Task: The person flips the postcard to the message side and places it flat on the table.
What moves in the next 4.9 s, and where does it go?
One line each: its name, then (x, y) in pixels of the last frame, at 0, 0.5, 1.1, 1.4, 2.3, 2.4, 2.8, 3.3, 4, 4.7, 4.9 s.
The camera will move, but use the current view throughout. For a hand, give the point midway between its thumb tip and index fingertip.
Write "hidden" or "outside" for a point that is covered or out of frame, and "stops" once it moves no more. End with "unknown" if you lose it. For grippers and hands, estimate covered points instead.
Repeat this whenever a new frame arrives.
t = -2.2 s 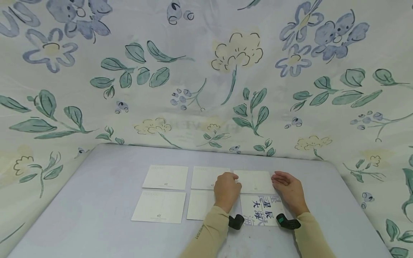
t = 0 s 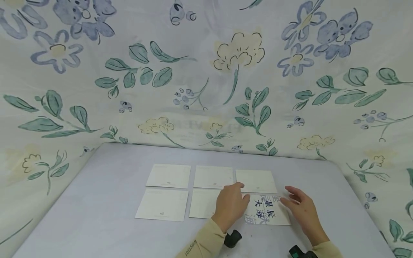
white postcard with blue calligraphy: (266, 209) (266, 209) (266, 209) (266, 209) (267, 211) (267, 211) (267, 208) (265, 204) (266, 200) (266, 196) (266, 196)
left hand: (235, 189) (236, 195) (239, 202) (240, 202) (238, 199) (238, 199) (236, 197) (232, 191) stops
right hand: (272, 192) (271, 197) (268, 200) (268, 200) (275, 202) (275, 203) (275, 201) (274, 199) stops

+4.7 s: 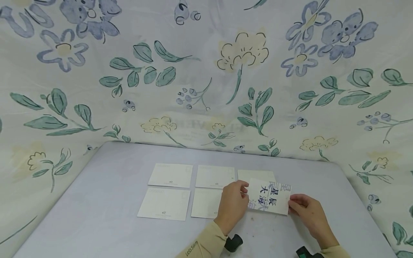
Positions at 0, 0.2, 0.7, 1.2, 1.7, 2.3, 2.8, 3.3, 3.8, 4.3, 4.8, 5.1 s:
white postcard with blue calligraphy: (268, 196) (268, 196) (269, 196) (270, 196) (270, 196) (270, 196) (271, 196) (271, 197) (270, 200) (268, 204) (266, 205) (265, 206)
left hand: (236, 189) (236, 189) (236, 189) (235, 190) (235, 191) (235, 191) (239, 193) (243, 196) (244, 201) (242, 207) stops

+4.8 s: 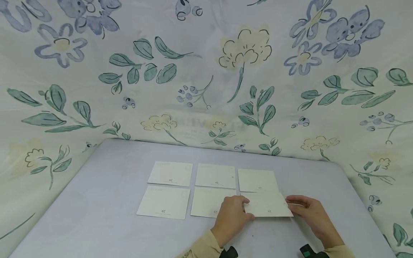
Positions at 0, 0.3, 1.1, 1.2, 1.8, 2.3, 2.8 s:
right hand: (275, 199) (273, 200) (271, 205) stops

